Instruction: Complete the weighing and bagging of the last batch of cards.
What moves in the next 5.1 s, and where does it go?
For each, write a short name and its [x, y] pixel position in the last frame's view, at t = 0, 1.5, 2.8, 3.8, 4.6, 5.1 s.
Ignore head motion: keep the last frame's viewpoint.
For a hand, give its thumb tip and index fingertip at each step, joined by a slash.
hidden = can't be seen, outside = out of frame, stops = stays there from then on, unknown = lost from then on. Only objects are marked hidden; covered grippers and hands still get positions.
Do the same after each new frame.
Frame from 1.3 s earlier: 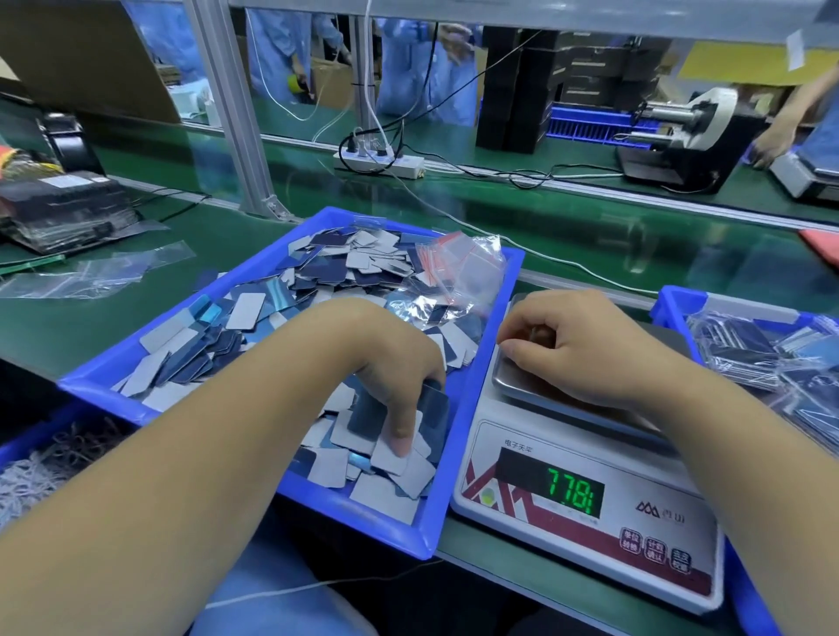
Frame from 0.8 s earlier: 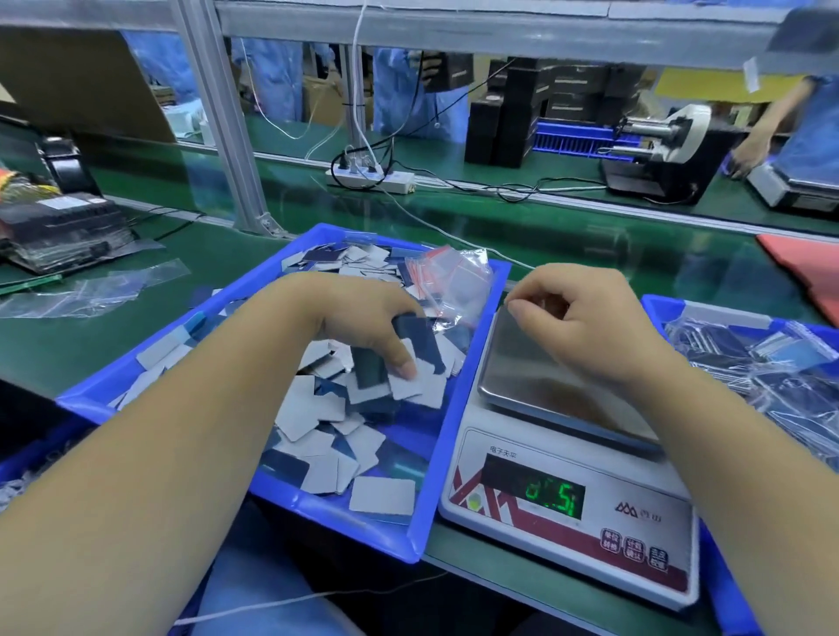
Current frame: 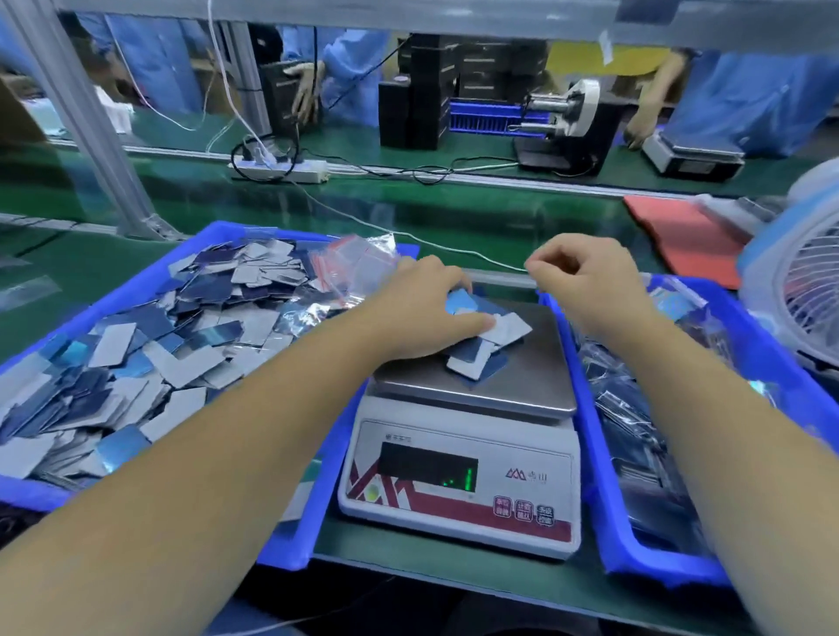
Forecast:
left hand: [493, 315]/[473, 295] [483, 334]/[481, 287] [460, 295]/[467, 279] [346, 267]/[341, 280] [415, 281]/[427, 288] [470, 307]/[458, 280]
right hand: [533, 265]/[529, 276] [476, 328]/[487, 321] [495, 281]/[511, 292] [481, 324]/[498, 319] [475, 343]/[489, 321] [490, 331]/[501, 313]

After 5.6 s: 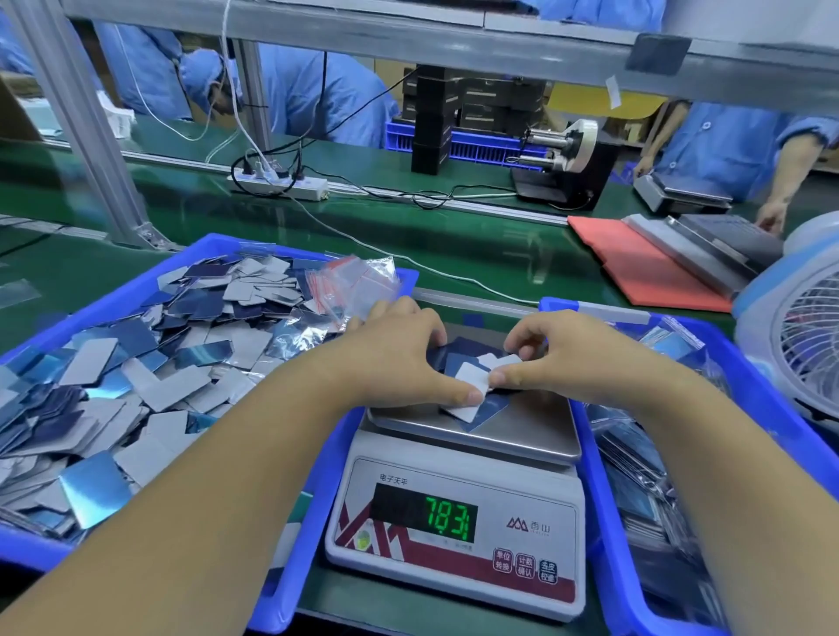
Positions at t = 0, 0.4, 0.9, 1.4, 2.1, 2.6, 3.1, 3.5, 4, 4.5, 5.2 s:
batch of small blue and white cards: [472, 380] [469, 375] [469, 366] [471, 368] [478, 382] [470, 379] [471, 375] [472, 368] [469, 338] [475, 340] [465, 337]
left hand: [485, 396]/[447, 350] [483, 395]/[457, 337] [481, 385]/[482, 318] [448, 321]/[465, 317] [464, 373]/[467, 360] [468, 418]/[484, 338] [470, 411]/[497, 335] [467, 405]/[496, 334] [444, 362]/[488, 304] [451, 364]/[497, 290] [453, 307]/[462, 308]
right hand: [484, 379]/[504, 357] [481, 380]/[503, 362] [479, 378]/[496, 358] [471, 375]/[493, 362] [481, 356]/[492, 365] [469, 394]/[487, 355] [474, 394]/[484, 362] [467, 385]/[475, 373] [453, 371]/[455, 324] [457, 364]/[449, 323] [461, 358]/[460, 322]

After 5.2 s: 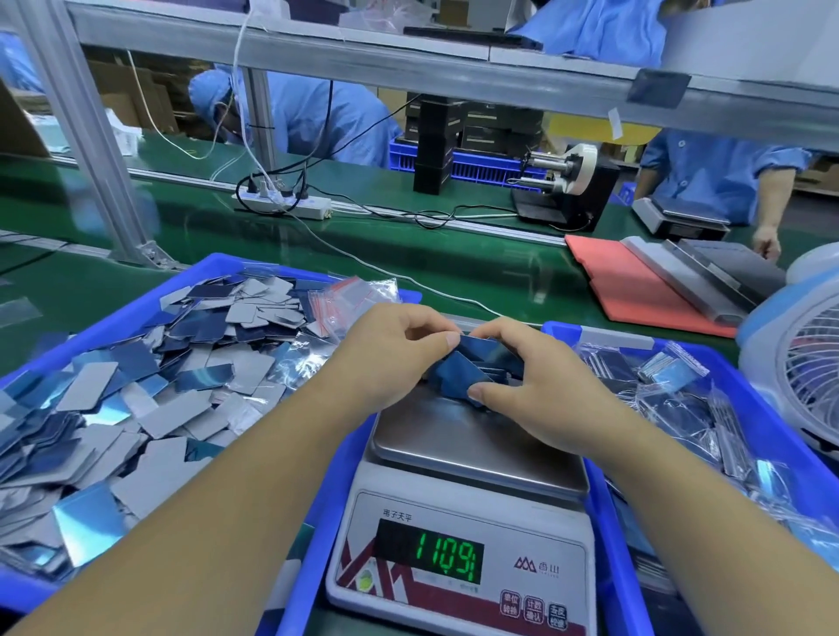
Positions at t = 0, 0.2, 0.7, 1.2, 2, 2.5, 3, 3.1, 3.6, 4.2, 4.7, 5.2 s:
batch of small blue and white cards: [472, 367] [473, 365] [485, 364] [479, 372] [487, 367] [492, 363] [484, 373] [486, 379] [485, 375] [486, 376] [492, 369] hidden
left hand: [459, 335]/[468, 337] [447, 331]/[462, 338] [412, 306]/[427, 309] [469, 334]/[461, 364] [456, 359]/[477, 364] [479, 380]/[484, 370] [486, 380]/[475, 378] [484, 378]/[480, 372] [480, 386]/[490, 322] [482, 379]/[483, 366] [469, 383]/[499, 311] [484, 370]/[513, 301]
right hand: [467, 387]/[466, 351] [472, 382]/[471, 350] [488, 375]/[484, 352] [481, 384]/[466, 357] [482, 380]/[483, 363] [483, 389]/[482, 351] [488, 351]/[484, 356] [506, 328]/[501, 328] [490, 349]/[484, 356] [483, 392]/[484, 378] [482, 382]/[483, 376] [487, 388]/[465, 375]

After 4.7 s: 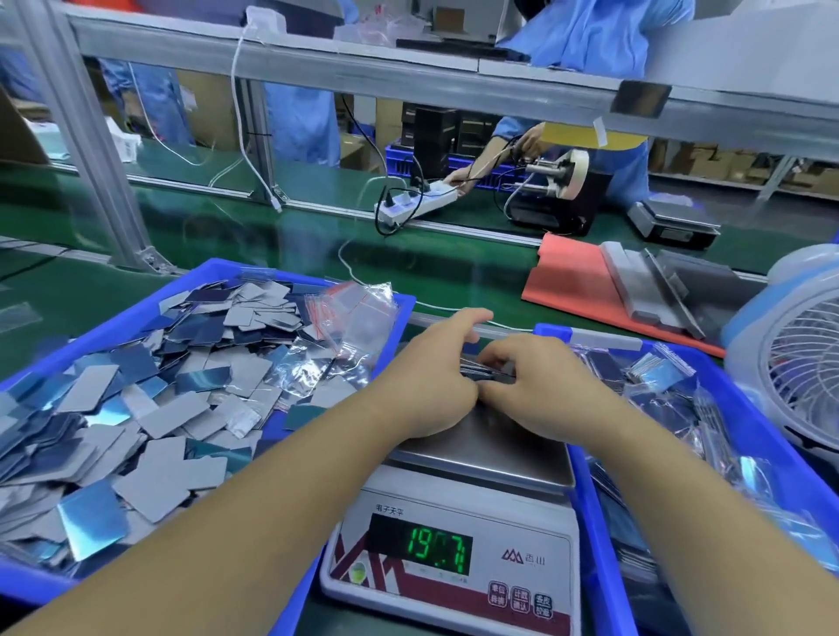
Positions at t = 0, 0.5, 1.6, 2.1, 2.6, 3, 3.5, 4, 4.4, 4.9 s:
batch of small blue and white cards: [482, 370] hidden [467, 370] [480, 339] [464, 359] [470, 348] [476, 336] [472, 348] stops
small clear zip bag: hidden hidden hidden [428, 304] [353, 322] [425, 302] [434, 293] [411, 307] [399, 309] [383, 309]
left hand: [460, 383]/[489, 313] [474, 370]/[502, 303] [310, 305]/[316, 315] [419, 296]/[444, 284] [323, 307]/[349, 303] [409, 296]/[432, 289] [447, 356]/[438, 345] [443, 363]/[445, 371] [437, 336]/[429, 351] [427, 316]/[406, 351]
right hand: [473, 382]/[473, 376] [477, 387]/[456, 375] [463, 378]/[453, 373] [478, 344]/[457, 333] [457, 369]/[449, 361] [468, 356]/[453, 342] [473, 343]/[458, 327] [469, 359]/[454, 340] stops

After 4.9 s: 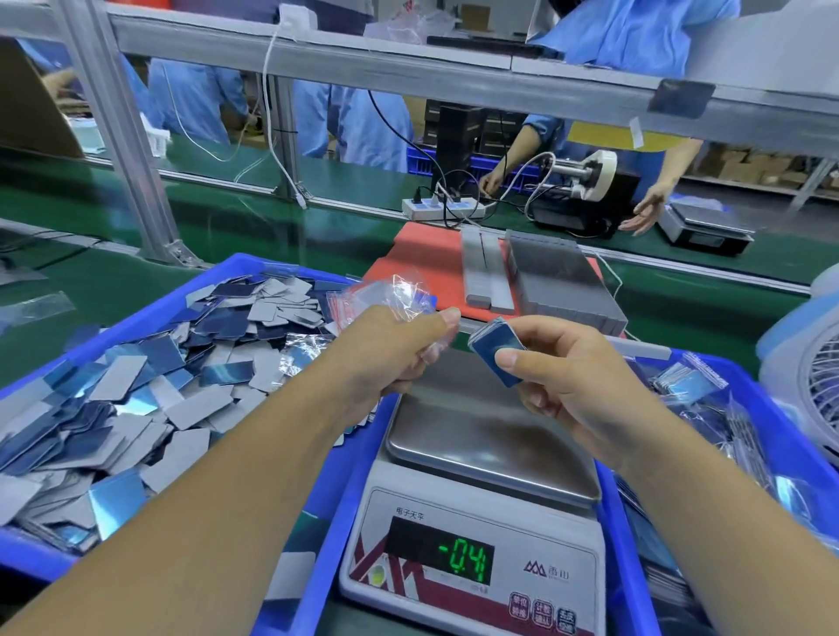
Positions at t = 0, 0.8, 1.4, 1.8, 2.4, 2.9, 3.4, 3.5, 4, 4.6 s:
batch of small blue and white cards: [499, 351] [494, 341] [499, 335] [500, 336] [503, 326] [484, 348] [478, 326] [473, 321] [454, 305] [474, 345]
small clear zip bag: [409, 309] [408, 307] [435, 307] [437, 301] [441, 299] [447, 298] [437, 286] [427, 279] [436, 286] [474, 336]
left hand: [452, 318]/[431, 353] [467, 307]/[457, 316] [476, 325]/[479, 324] [475, 315]/[472, 337] [473, 320]/[472, 324] [478, 321]/[492, 328] [475, 305]/[489, 317] [467, 297]/[479, 308] [489, 317]/[491, 327] [501, 349]/[515, 322]
right hand: [498, 359]/[482, 340] [492, 349]/[481, 328] [492, 344]/[486, 320] [484, 342]/[488, 317] [484, 338]/[491, 310] [475, 367]/[495, 339] [482, 347]/[498, 324] [472, 362]/[493, 337] [488, 343]/[491, 336] [507, 322]/[514, 327]

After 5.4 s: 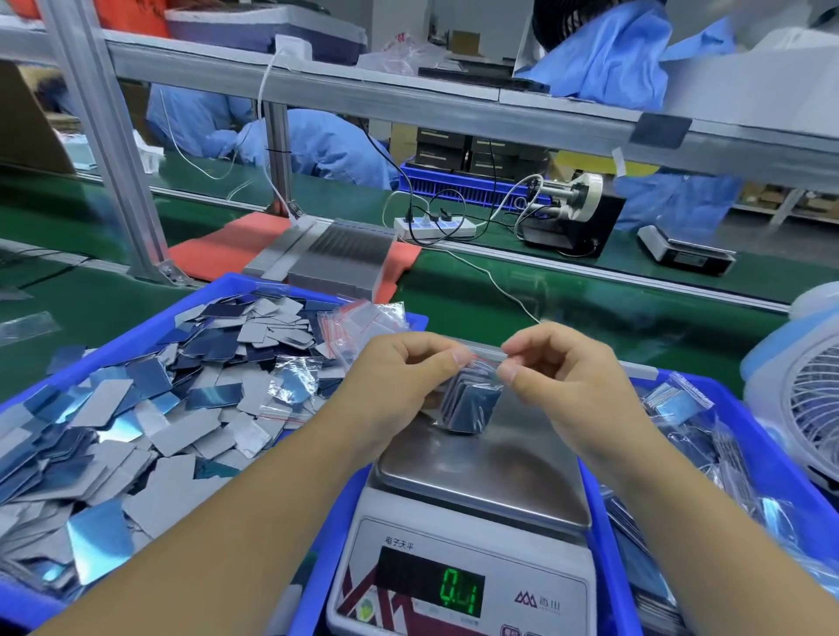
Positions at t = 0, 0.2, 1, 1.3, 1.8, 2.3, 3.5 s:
batch of small blue and white cards: [469, 400] [473, 402] [472, 410] [472, 415] [478, 412] [494, 426] [490, 421]
small clear zip bag: [469, 388] [473, 391] [473, 402] [472, 406] [478, 402] [494, 418] [485, 415]
left hand: [467, 354]/[478, 360] [465, 364]/[469, 363] [471, 370]/[472, 377] [474, 372]/[475, 381] [477, 369]/[472, 371] [473, 376]/[477, 374] [449, 377]/[477, 388]
right hand: [491, 371]/[499, 357] [500, 365]/[512, 347] [488, 376]/[499, 360] [485, 377]/[494, 360] [491, 376]/[515, 363] [506, 384]/[511, 379] [449, 430]/[484, 403]

